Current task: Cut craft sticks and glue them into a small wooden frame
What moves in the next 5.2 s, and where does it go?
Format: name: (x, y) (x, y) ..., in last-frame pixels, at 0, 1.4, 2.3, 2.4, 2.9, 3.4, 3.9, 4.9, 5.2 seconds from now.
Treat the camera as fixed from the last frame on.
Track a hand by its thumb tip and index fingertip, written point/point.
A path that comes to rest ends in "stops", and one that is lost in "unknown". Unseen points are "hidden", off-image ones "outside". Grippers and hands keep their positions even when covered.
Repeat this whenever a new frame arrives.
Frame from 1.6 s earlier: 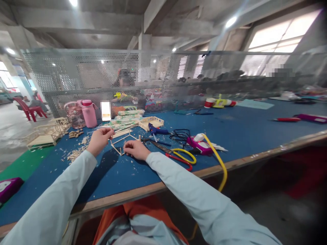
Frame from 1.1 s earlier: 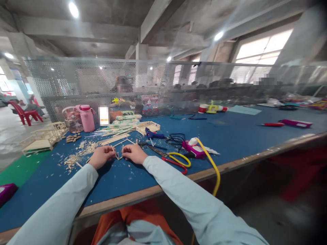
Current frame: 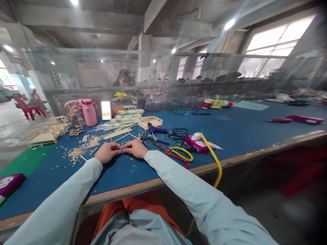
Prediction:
blue-handled cutting pliers: (154, 141) (154, 141) (154, 141) (154, 141) (154, 141) (154, 141) (146, 139) (148, 134) (146, 142)
short wooden craft stick: (121, 149) (122, 148) (123, 144) (113, 140) (120, 142) (120, 141) (120, 139) (131, 150) (126, 141)
left hand: (123, 152)/(121, 152) (123, 150)/(123, 151) (121, 143)/(122, 145) (116, 137)/(118, 140) (126, 141)/(126, 144) unknown
right hand: (123, 151)/(121, 151) (121, 152)/(122, 153) (123, 149)/(123, 150) (123, 147)/(123, 148) (122, 149)/(122, 151) (132, 156)/(133, 157) (151, 144)/(148, 138) (151, 160)/(135, 132) (156, 156)/(142, 135)

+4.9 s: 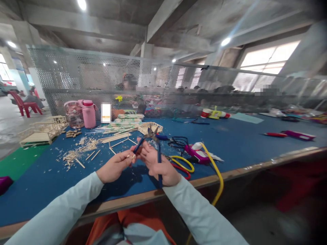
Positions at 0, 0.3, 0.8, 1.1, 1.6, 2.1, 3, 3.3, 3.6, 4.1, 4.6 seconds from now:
blue-handled cutting pliers: (151, 142) (147, 149) (140, 150) (138, 149) (136, 149) (137, 150) (148, 143) (141, 142) (128, 144) (134, 147) (136, 147)
short wooden craft stick: (131, 157) (126, 147) (127, 146) (127, 148) (127, 147) (125, 149) (123, 147) (118, 146) (120, 149) (120, 144) (122, 146)
left hand: (135, 156)/(132, 163) (129, 145)/(130, 150) (129, 145)/(131, 149) (130, 146)/(131, 155) (130, 147)/(129, 159) (130, 147)/(130, 157) (126, 146)/(130, 148) (121, 141)/(121, 145) (121, 142)/(125, 144) (125, 145)/(127, 148) (127, 145)/(125, 151)
right hand: (152, 169)/(136, 138) (156, 164)/(143, 141) (150, 166)/(137, 144) (150, 166)/(136, 144) (150, 167)/(136, 144) (146, 166)/(136, 146) (150, 160)/(141, 139) (134, 156)/(136, 140) (121, 156)/(126, 143) (125, 154)/(127, 144) (128, 152)/(130, 143)

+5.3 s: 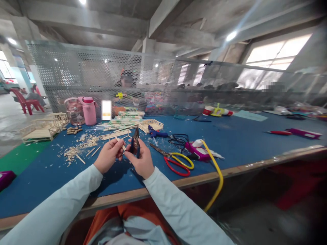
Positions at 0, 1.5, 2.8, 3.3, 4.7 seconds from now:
blue-handled cutting pliers: (135, 142) (137, 142) (136, 143) (134, 143) (127, 144)
left hand: (126, 140)/(124, 146) (128, 142)/(130, 147) (128, 142)/(129, 143) (131, 145)/(128, 150) (121, 141)/(124, 145)
right hand: (125, 152)/(129, 141) (126, 151)/(132, 143) (145, 155)/(133, 140) (146, 154)/(130, 142) (137, 153)/(131, 135)

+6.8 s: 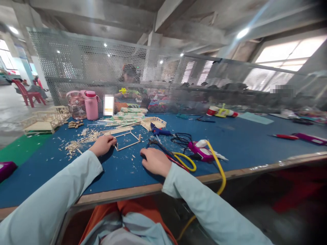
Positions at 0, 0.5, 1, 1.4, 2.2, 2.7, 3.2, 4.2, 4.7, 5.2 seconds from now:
short wooden craft stick: (115, 142) (115, 141) (118, 135) (119, 135) (117, 145) stops
left hand: (117, 141)/(115, 146) (117, 141)/(116, 144) (120, 137)/(122, 135) (119, 135)/(122, 133) (118, 147)/(118, 147) stops
right hand: (145, 160)/(142, 158) (125, 140)/(122, 140) (119, 138)/(115, 133) (122, 137)/(119, 136) (119, 148)/(117, 147) stops

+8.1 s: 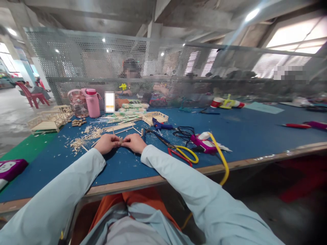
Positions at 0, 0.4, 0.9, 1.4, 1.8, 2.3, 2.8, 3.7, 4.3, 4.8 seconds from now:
blue-handled cutting pliers: (152, 133) (152, 133) (152, 133) (152, 133) (152, 133) (152, 133) (160, 126) (154, 137) (143, 134) (136, 133)
short wooden craft stick: (122, 141) (122, 141) (121, 140) (122, 141) (120, 132) (122, 134) (120, 135) (130, 141) (128, 132) (127, 133)
left hand: (121, 144)/(121, 145) (122, 143)/(121, 145) (122, 143)/(120, 146) (123, 140)/(122, 144) (118, 128)/(120, 132) (122, 128)/(125, 133) (123, 129)/(124, 135) (132, 135)/(134, 141) (131, 133)/(134, 137) (130, 135)/(135, 136)
right hand: (121, 145)/(121, 144) (121, 144)/(121, 144) (120, 144)/(121, 144) (121, 144)/(121, 144) (124, 133)/(125, 140) (137, 136)/(139, 141) (165, 128)/(167, 123) (145, 155)/(139, 126) (151, 145)/(138, 126) (148, 145)/(135, 124)

